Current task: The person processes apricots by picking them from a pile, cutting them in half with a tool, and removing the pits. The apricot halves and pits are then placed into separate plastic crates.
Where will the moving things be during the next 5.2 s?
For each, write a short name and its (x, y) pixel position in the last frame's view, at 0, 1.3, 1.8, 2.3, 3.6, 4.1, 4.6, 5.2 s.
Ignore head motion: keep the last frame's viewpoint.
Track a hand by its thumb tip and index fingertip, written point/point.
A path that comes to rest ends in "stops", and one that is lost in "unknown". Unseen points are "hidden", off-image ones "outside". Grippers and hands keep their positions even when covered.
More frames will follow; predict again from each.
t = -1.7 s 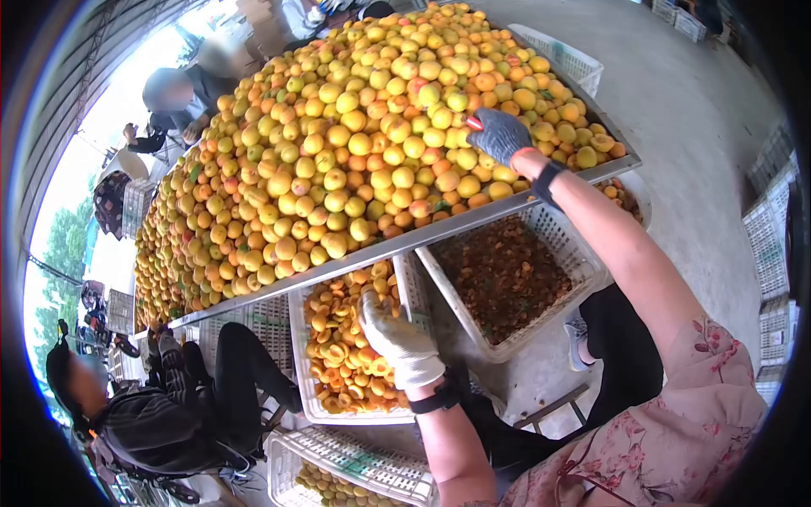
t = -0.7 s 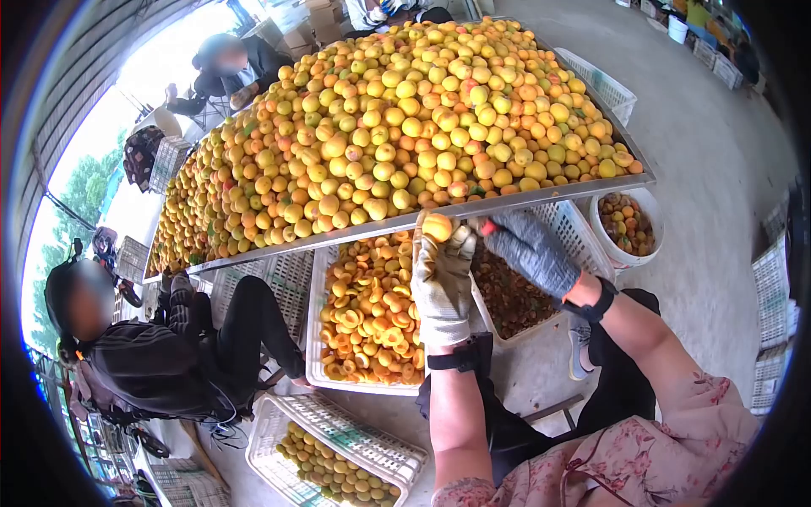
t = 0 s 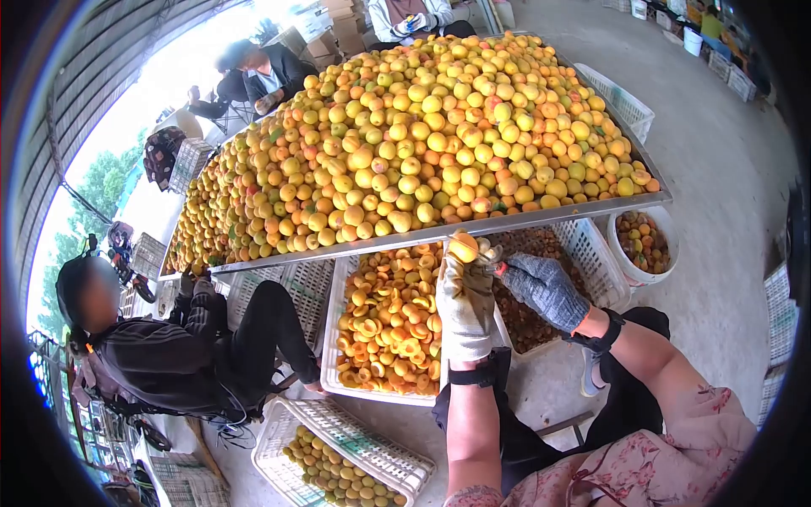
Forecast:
red-handled curved knife: (498, 267) (490, 267) (509, 235) (529, 216) (574, 192) (566, 194) (544, 188) (449, 160)
yellow-orange apricot: (464, 247) (467, 251) (501, 261) (489, 258) (529, 266) (529, 270) hidden hidden
left hand: (450, 256)/(465, 237) (460, 261)/(462, 241) (504, 269)/(492, 242) (480, 267)/(488, 240) (509, 255)/(532, 262) (513, 251)/(531, 253) (434, 250)/(406, 253) (439, 246)/(433, 237)
right hand: (504, 276)/(503, 273) (493, 277)/(495, 270) (506, 249)/(503, 254) (532, 222)/(524, 239) (560, 191)/(557, 205) (546, 200)/(546, 214) (530, 196)/(535, 197) (452, 179)/(449, 167)

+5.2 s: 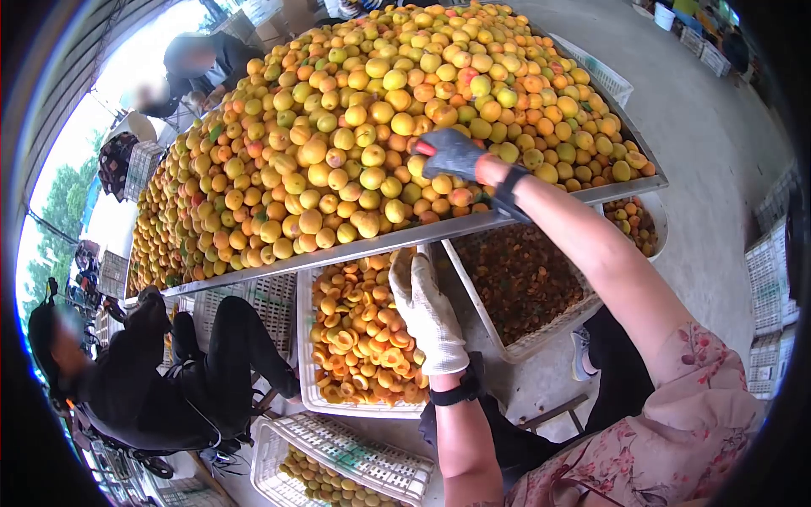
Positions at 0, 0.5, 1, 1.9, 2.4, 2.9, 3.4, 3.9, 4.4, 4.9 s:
red-handled curved knife: (421, 147) (473, 232) (509, 289) (511, 273) (505, 273) (508, 275) (506, 291) (534, 235) (536, 229) (492, 216)
yellow apricot: (419, 166) (438, 256) (467, 267) (486, 255) (474, 256) (489, 263) (443, 263) (471, 276) (499, 289) (435, 310)
left hand: (421, 263)/(411, 248) (431, 273)/(432, 248) (465, 281)/(456, 252) (486, 263)/(479, 248) (456, 263)/(473, 240) (473, 266)/(490, 257) (420, 265)/(443, 246) (524, 256)/(514, 252) (474, 272)/(510, 282) (403, 302)/(445, 298)
right hand: (426, 169)/(420, 155) (477, 258)/(477, 229) (518, 301)/(510, 287) (521, 278)/(508, 283) (513, 281)/(508, 277) (517, 283)/(511, 277) (516, 303)/(514, 289) (528, 244)/(518, 250) (533, 237)/(520, 236) (477, 209)/(479, 236)

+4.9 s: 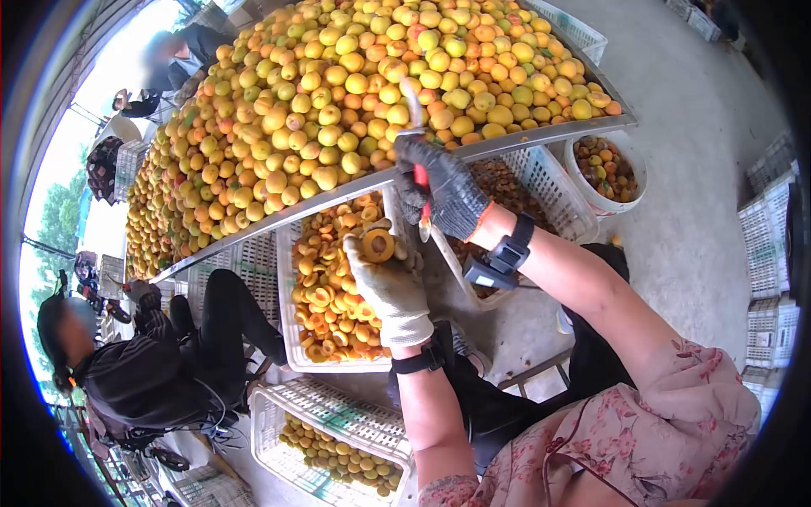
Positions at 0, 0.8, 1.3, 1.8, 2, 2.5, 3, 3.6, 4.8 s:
red-handled curved knife: (417, 146) (516, 116) (527, 118) (493, 102) (366, 147) (345, 163) (421, 215) (424, 234) (427, 218)
yellow apricot: (378, 245) (463, 217) hidden hidden hidden hidden hidden hidden hidden
yellow apricot: hidden hidden hidden hidden hidden (340, 190) (362, 231) (381, 224) (403, 213)
left hand: (347, 239)/(385, 232) (432, 205)/(460, 199) (477, 182)/(471, 183) (319, 231)/(280, 267) (336, 225)/(307, 238) (325, 222)/(322, 209) (326, 228)/(369, 210) (347, 221)/(378, 200) (378, 213)/(402, 204)
right hand: (401, 141)/(407, 166) (492, 115)/(491, 133) (507, 112)/(508, 135) (472, 114)/(478, 117) (361, 156)/(370, 150) (346, 196)/(344, 168) (430, 234)/(423, 210) (431, 244)/(427, 234) (430, 228)/(428, 219)

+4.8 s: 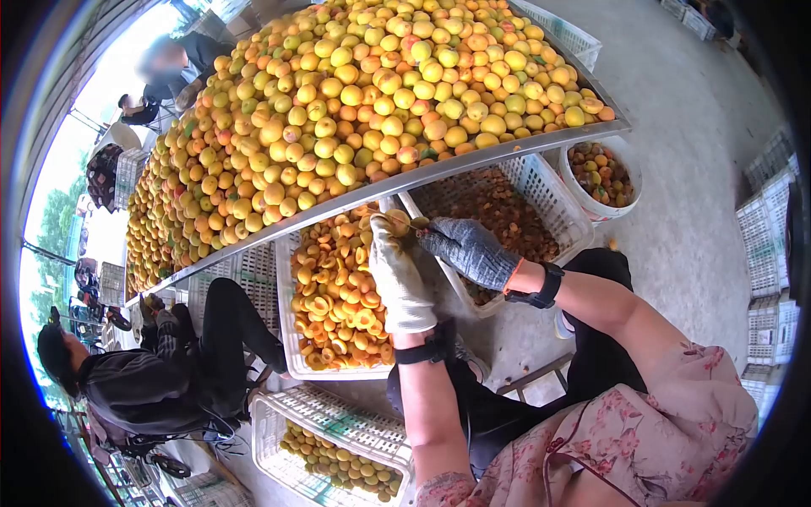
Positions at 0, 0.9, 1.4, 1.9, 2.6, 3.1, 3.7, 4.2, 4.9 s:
red-handled curved knife: (421, 229) (434, 245) (447, 179) (437, 201) (388, 161) (454, 149) (500, 126) (500, 125) (517, 130)
yellow apricot: (397, 224) (380, 220) (403, 225) (426, 229) (359, 264) (428, 236) (457, 217) (463, 217) (481, 198)
left hand: (373, 225)/(395, 216) (354, 224)/(383, 209) (444, 205)/(429, 194) (399, 218)/(431, 212) (330, 262)/(362, 252) (398, 228)/(419, 201) (433, 209)/(450, 201) (435, 195)/(454, 204) (463, 189)/(468, 199)
right hand: (423, 239)/(421, 230) (438, 252)/(444, 243) (442, 190)/(435, 196) (422, 217)/(433, 210) (370, 159)/(373, 177) (423, 161)/(420, 151) (477, 132)/(471, 134) (480, 123)/(484, 150) (501, 119)/(508, 146)

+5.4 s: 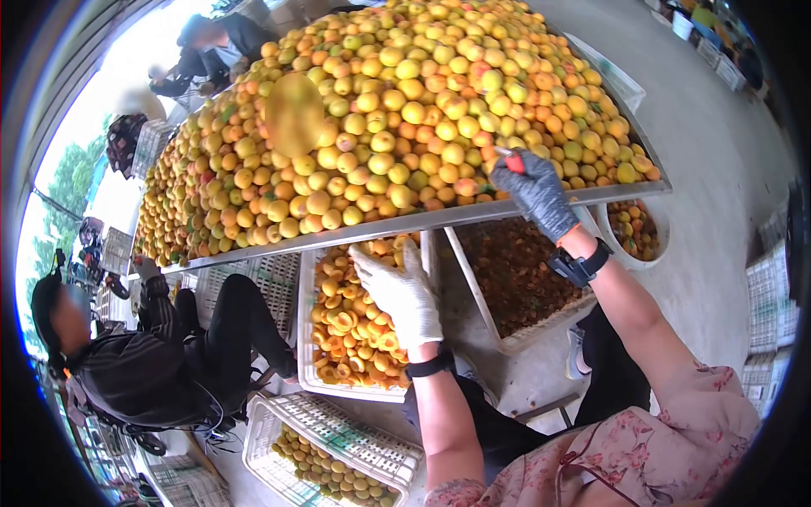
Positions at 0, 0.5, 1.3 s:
red-handled curved knife: (511, 160) (313, 204) (386, 260)
left hand: (407, 244)/(353, 248) (391, 249)/(347, 253) (409, 276)/(394, 262)
right hand: (493, 174)/(494, 170) (329, 198)/(310, 196) (399, 267)/(387, 236)

